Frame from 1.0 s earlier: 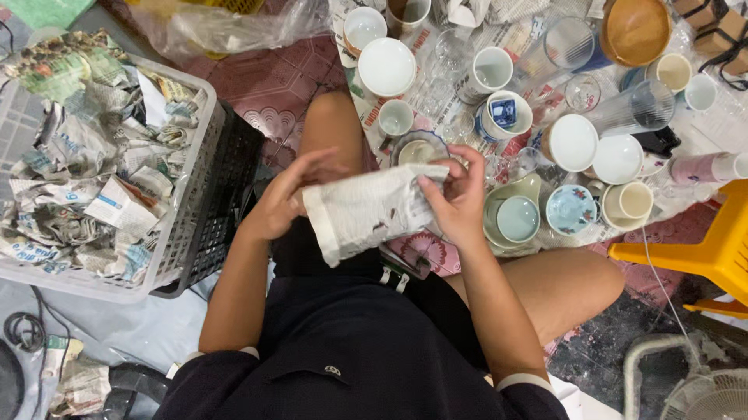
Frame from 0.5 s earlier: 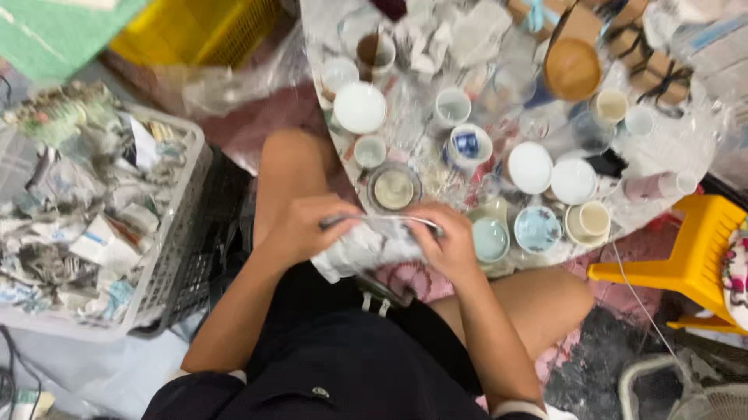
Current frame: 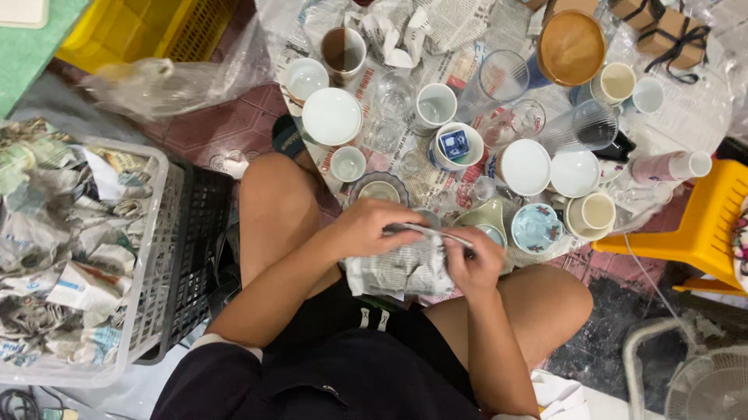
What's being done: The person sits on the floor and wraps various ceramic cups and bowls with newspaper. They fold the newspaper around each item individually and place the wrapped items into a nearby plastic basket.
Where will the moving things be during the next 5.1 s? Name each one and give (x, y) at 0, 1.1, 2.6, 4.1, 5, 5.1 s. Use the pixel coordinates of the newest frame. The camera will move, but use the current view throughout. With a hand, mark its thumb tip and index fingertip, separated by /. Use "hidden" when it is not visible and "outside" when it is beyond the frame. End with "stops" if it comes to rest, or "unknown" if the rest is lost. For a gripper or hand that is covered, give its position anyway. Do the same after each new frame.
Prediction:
sheet of newspaper: (400, 264) (433, 208) (414, 242) (409, 234) (418, 253) (418, 253)
left hand: (417, 244)/(422, 227) (400, 208)/(405, 196) (386, 237)/(405, 201) (397, 230)/(400, 219) (412, 240)/(413, 229) (412, 243)/(414, 230)
right hand: (448, 233)/(451, 230) (455, 223)/(454, 211) (431, 246)/(431, 238) (448, 230)/(433, 220) (442, 232)/(437, 221) (444, 229)/(439, 222)

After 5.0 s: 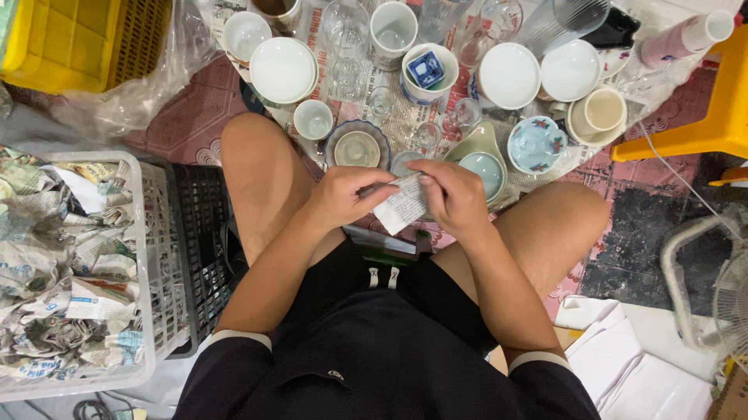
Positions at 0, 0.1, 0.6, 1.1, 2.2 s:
sheet of newspaper: (402, 204) (402, 204) (401, 217) (398, 167) (396, 180)
left hand: (393, 192)/(391, 180) (395, 195)/(394, 181) (395, 210)/(392, 193) (379, 171)/(373, 157) (379, 168)/(381, 159)
right hand: (422, 176)/(414, 165) (424, 172)/(416, 165) (410, 185)/(407, 181) (406, 177)/(404, 160) (428, 180)/(410, 187)

